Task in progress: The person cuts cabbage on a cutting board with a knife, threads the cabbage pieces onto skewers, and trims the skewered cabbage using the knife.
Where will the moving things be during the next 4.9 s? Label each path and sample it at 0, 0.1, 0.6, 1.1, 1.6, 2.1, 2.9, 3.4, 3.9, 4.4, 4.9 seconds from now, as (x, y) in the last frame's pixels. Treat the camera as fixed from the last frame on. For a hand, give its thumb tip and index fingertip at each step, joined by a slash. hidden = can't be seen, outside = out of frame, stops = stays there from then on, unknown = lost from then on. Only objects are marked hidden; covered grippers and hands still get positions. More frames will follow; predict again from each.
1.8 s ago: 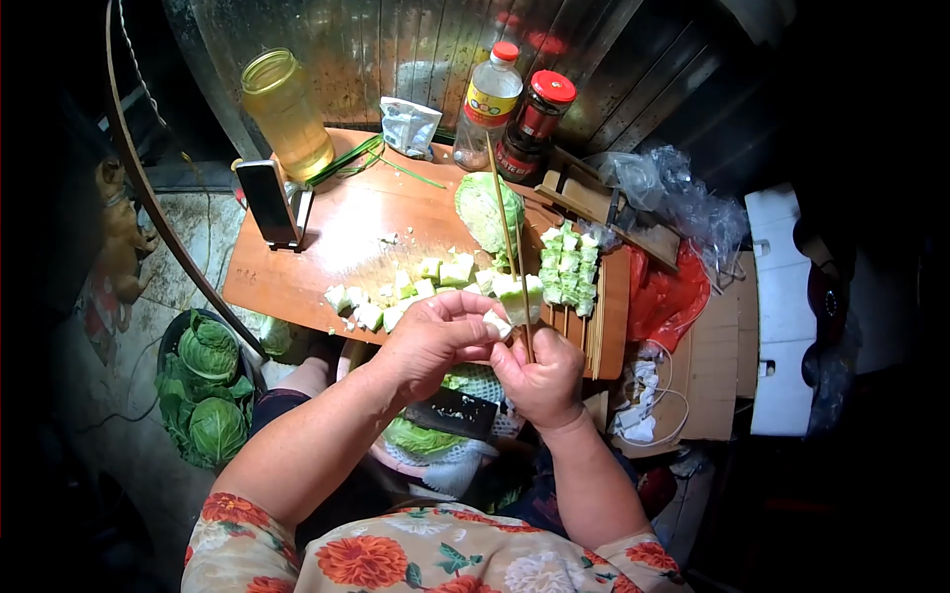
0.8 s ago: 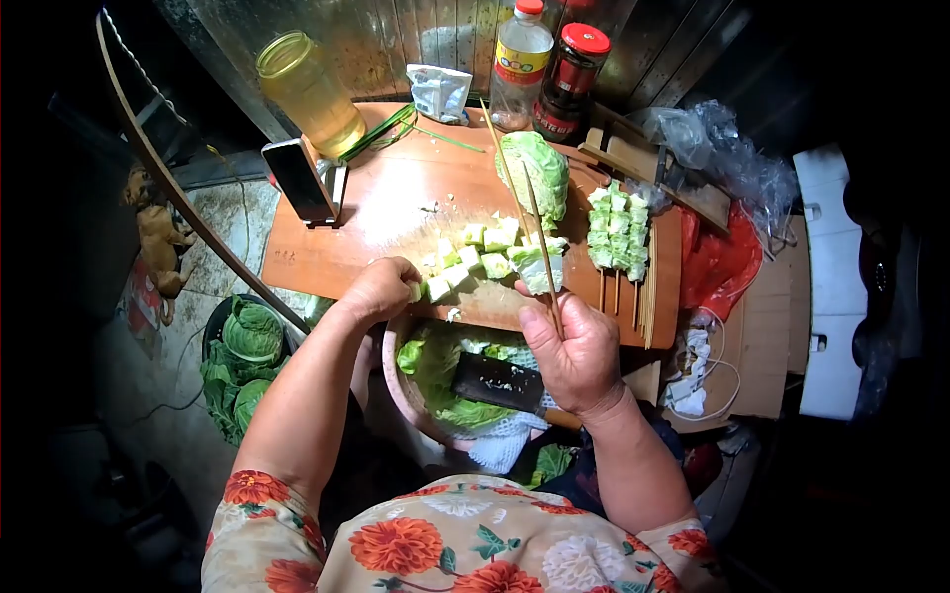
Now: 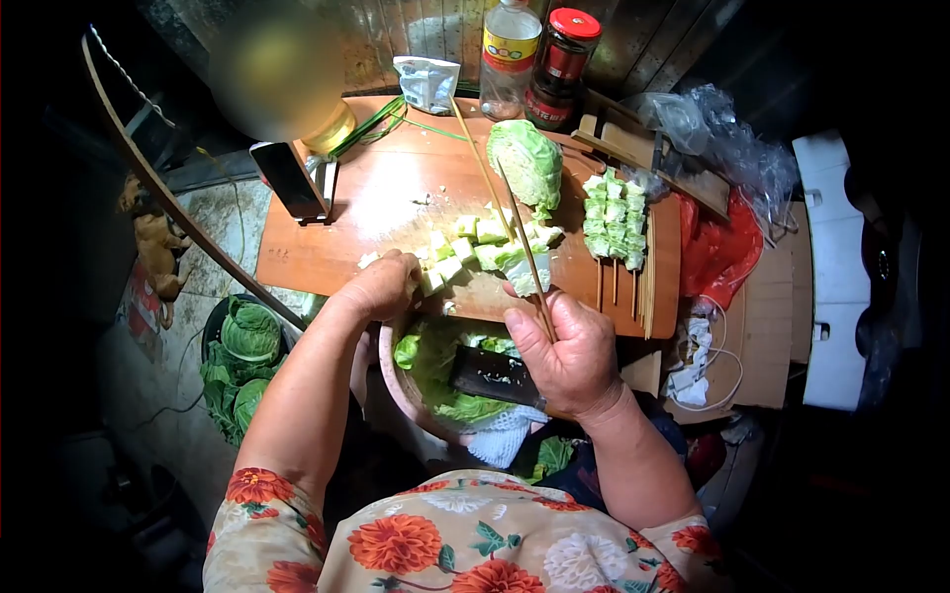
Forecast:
bamboo skewer with cabbage: (511, 237) (509, 238) (495, 242) (482, 243) (445, 272) (440, 273) (482, 250) (481, 246) (463, 252) (429, 283) (432, 284)
bamboo skewer: (527, 252) (527, 253) (516, 263) (502, 264) (469, 268) (471, 274) (521, 262) (525, 259) (502, 253) (458, 281) (461, 279)
cabbage chunk: hidden hidden hidden (419, 279) (394, 200) (377, 187) (483, 255) (484, 254) (466, 256) (429, 283) (432, 282)
cabbage chunk: hidden hidden hidden hidden hidden hidden hidden hidden (372, 271) (370, 223) (371, 195)
left hand: (408, 287)/(414, 282) (411, 289)/(417, 273) (406, 296)/(412, 278) (415, 304)/(403, 285) (376, 199)/(390, 188) (371, 195)/(373, 175) (450, 247)/(470, 233) (363, 226)/(363, 212) (378, 277)/(375, 278) (375, 224)/(373, 217) (364, 204)/(363, 186)
right hand: (512, 317)/(523, 313) (511, 317)/(521, 312) (508, 321)/(519, 317) (501, 325)/(512, 317) (493, 335)/(487, 333) (494, 342)/(488, 343) (505, 325)/(485, 328) (504, 316)/(484, 324) (491, 317)/(471, 325) (467, 343)/(458, 348) (472, 346)/(464, 352)

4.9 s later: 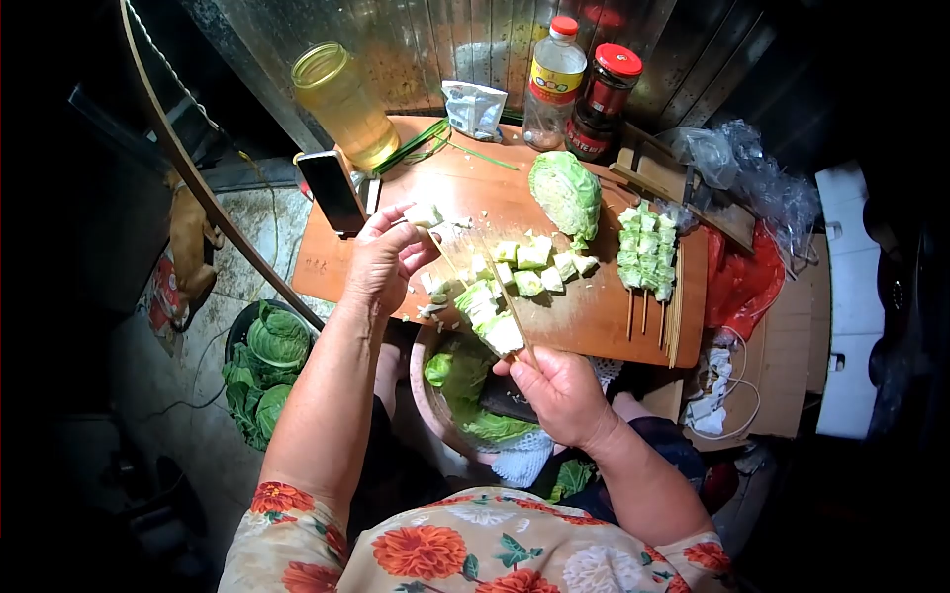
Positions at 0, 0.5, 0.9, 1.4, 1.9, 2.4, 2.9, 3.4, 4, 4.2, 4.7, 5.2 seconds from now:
bamboo skewer with cabbage: (481, 307) (480, 308) (482, 308) (490, 304) (509, 298) (530, 287) (525, 285) (490, 307) (489, 308) (491, 307) (500, 302) (496, 292)
bamboo skewer: (509, 304) (510, 304) (517, 303) (524, 303) (539, 301) (561, 288) (556, 288) (521, 307) (520, 307) (525, 308) (539, 309) (521, 297)
cabbage chunk: (481, 305) (480, 306) (482, 306) (490, 304) (509, 297) (530, 287) (526, 286) (490, 307) (489, 308) (491, 307) (500, 300) (497, 295)
cabbage chunk: (423, 216) (422, 215) (430, 217) (451, 232) (493, 260) (513, 248) (509, 250) (469, 276) (470, 276) (475, 275) (487, 270) (486, 264)
cabbage chunk: hidden hidden hidden hidden hidden hidden (471, 294) (434, 222) (432, 216) (441, 219) (474, 237) (474, 229)
left hand: (416, 225)/(414, 207) (419, 224)/(411, 204) (429, 231)/(417, 199) (443, 226)/(437, 216) (489, 261)/(481, 248) (475, 294)/(466, 299) (483, 327)/(466, 303) (421, 224)/(423, 218) (433, 231)/(422, 209) (440, 233)/(424, 208) (459, 240)/(454, 229) (464, 232)/(466, 210)
right hand: (517, 368)/(507, 373) (516, 369)/(506, 374) (513, 371)/(496, 377) (517, 367)/(501, 368) (527, 362)/(513, 367) (545, 343)/(530, 352) (543, 351)/(528, 359) (522, 370)/(513, 378) (520, 371)/(509, 378) (519, 369)/(502, 375) (526, 372)/(507, 382) (521, 362)/(505, 370)

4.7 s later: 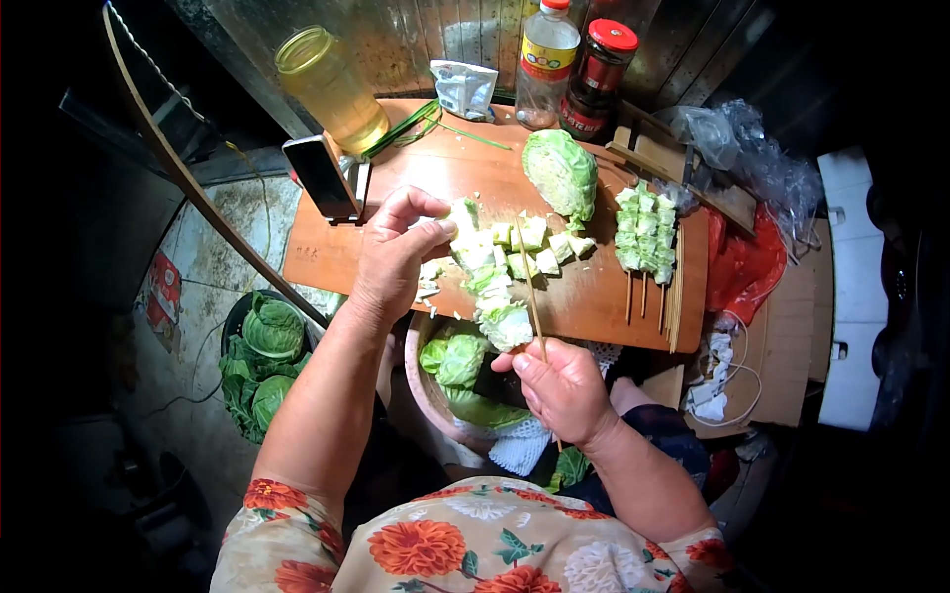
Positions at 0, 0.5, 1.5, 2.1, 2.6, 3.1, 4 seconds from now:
bamboo skewer with cabbage: (488, 286) (487, 275) (673, 231) stops
bamboo skewer: (531, 294) (513, 281) (697, 257) (677, 284) (636, 281) (560, 276) (526, 267)
cabbage chunk: (488, 285) (488, 279) (672, 233) (665, 240) (673, 239) stops
cabbage chunk: (473, 252) (475, 246) (677, 206) (667, 217) (675, 218) stops
cabbage chunk: (462, 218) (463, 210) (677, 181) (668, 198) stops
cabbage chunk: hidden hidden hidden hidden (470, 253) (473, 255) (490, 197)
left hand: (445, 222)/(440, 210) (450, 213)/(453, 190) (507, 210)/(489, 174) (480, 225)/(468, 195) (464, 243)/(460, 233) (471, 257)/(468, 252) (480, 206)/(482, 185)
right hand: (519, 360)/(499, 371) (513, 349)/(498, 357) (672, 281)/(654, 283) (663, 281)/(654, 290) (591, 314)/(592, 294) (583, 326)/(580, 305) (556, 327)/(537, 322)

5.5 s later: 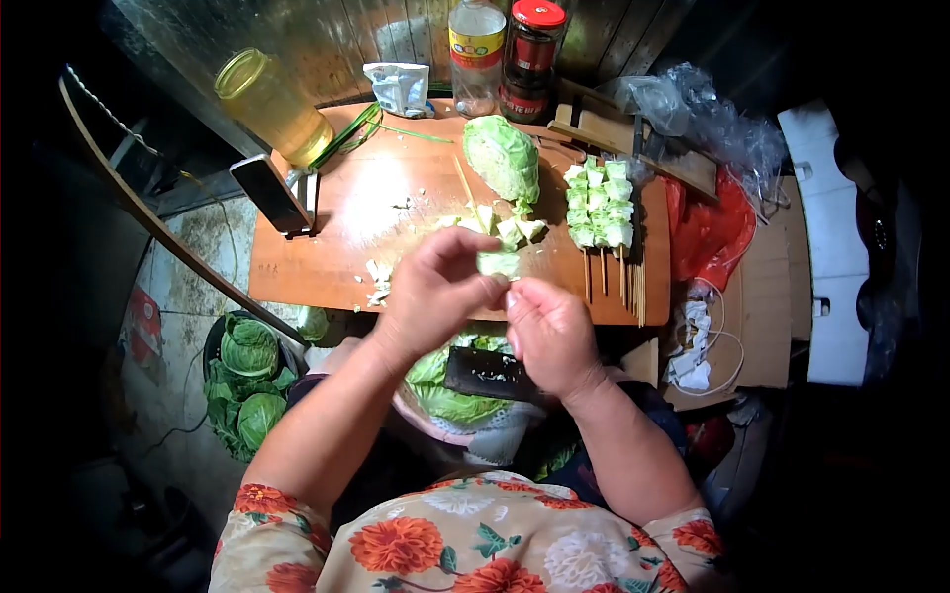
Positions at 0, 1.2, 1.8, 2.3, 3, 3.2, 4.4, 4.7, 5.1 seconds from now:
bamboo skewer: (482, 230) (462, 248) (433, 255) (445, 258) (476, 240) (476, 238) (492, 233) (470, 249) (445, 262)
cabbage chunk: (497, 265) (487, 284) (466, 296) (472, 295) (494, 279) (494, 273) (511, 268) (493, 282) (473, 297)
cabbage chunk: hidden (416, 246) (394, 194) (401, 187) (482, 250) (483, 247) (496, 239) (475, 253) (452, 268)
cabbage chunk: hidden hidden hidden hidden hidden hidden (447, 256) (419, 221) (408, 191)
left hand: (502, 283)/(498, 252) (423, 245)/(413, 228) (386, 197)/(382, 185) (403, 197)/(386, 177) (470, 244)/(464, 237) (444, 213)/(449, 208) (463, 267)/(445, 256) (426, 220)/(410, 220) (390, 190)/(391, 184)
right hand: (508, 300)/(496, 313) (504, 317)/(498, 330) (485, 325)/(476, 337) (487, 326)/(476, 340) (502, 310)/(492, 322) (506, 303)/(493, 317) (524, 302)/(507, 316) (509, 315)/(495, 329) (491, 327)/(481, 339)

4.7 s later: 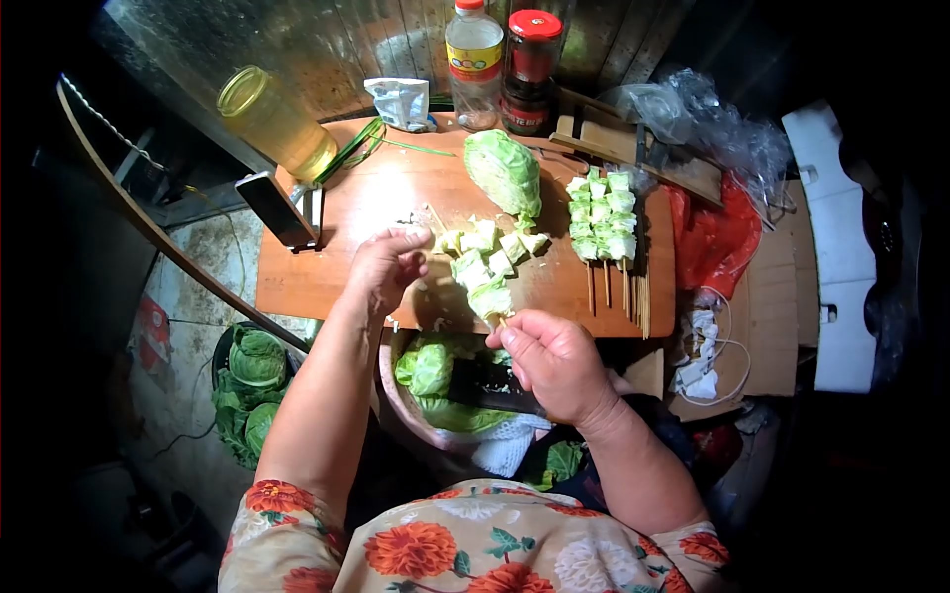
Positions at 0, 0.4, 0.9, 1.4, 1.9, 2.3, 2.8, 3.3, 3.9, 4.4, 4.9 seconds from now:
bamboo skewer: (468, 267) (443, 280) (449, 277) (461, 276) (478, 266) (474, 257) (475, 245) (524, 240) (530, 244) (522, 249) (522, 249)
cabbage chunk: (490, 299) (472, 315) (474, 312) (484, 311) (495, 305) (493, 292) (494, 279) (540, 274) (547, 280) (540, 285) (540, 285)
cabbage chunk: (472, 271) (450, 285) (454, 282) (464, 281) (483, 277) (480, 267) (481, 254) (527, 248) (533, 251) (524, 256) (524, 256)
cabbage chunk: (420, 237) (408, 208) (406, 205) (426, 212) (473, 241) (464, 236) (463, 221) (515, 216) (519, 218) (511, 223) (511, 223)
left hand: (427, 236)/(411, 235) (390, 207)/(392, 201) (409, 213)/(393, 196) (416, 211)/(407, 206) (461, 245)/(450, 236) (374, 248)/(368, 232) (433, 339)/(444, 328) (439, 241)/(443, 235) (435, 243)/(441, 235) (444, 239)/(446, 236) (447, 239)/(442, 229)
right hand: (506, 332)/(493, 345) (488, 344)/(479, 355) (487, 341)/(480, 353) (498, 346)/(492, 359) (505, 337)/(497, 349) (504, 325)/(492, 339) (507, 316)/(492, 329) (550, 309)/(533, 323) (556, 319)/(542, 331) (550, 321)/(536, 334) (551, 325)/(540, 336)

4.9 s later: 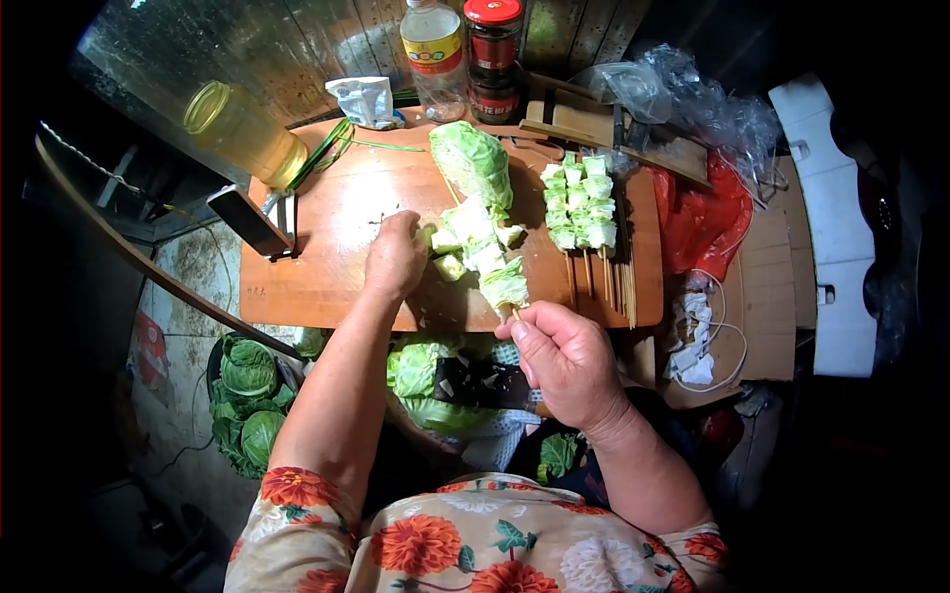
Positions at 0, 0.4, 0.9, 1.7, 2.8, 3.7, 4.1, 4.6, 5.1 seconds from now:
bamboo skewer: (481, 249) (458, 262) (431, 277) (434, 275) (406, 277) (440, 284) (515, 240) (529, 243) (525, 244)
cabbage chunk: (503, 286) (483, 299) (460, 313) (456, 312) (430, 316) (456, 320) (534, 281) (547, 287) (545, 288)
cabbage chunk: (484, 256) (464, 271) (440, 288) (439, 285) (415, 287) (444, 295) (521, 252) (536, 255) (533, 256)
cabbage chunk: (468, 222) (446, 240) (421, 261) (422, 254) (396, 256) (432, 264) (508, 221) (520, 224) (518, 223)
cabbage chunk: (425, 236) (423, 239) (394, 213) (395, 202) (377, 226) (424, 236) (498, 190) stops
left hand: (418, 238)/(414, 228) (422, 247)/(417, 228) (386, 212)/(389, 205) (392, 215)/(387, 190) (349, 201)/(399, 200) (396, 215)/(437, 227) (469, 243)/(463, 244) (494, 289)/(484, 288) (523, 295)/(508, 289)

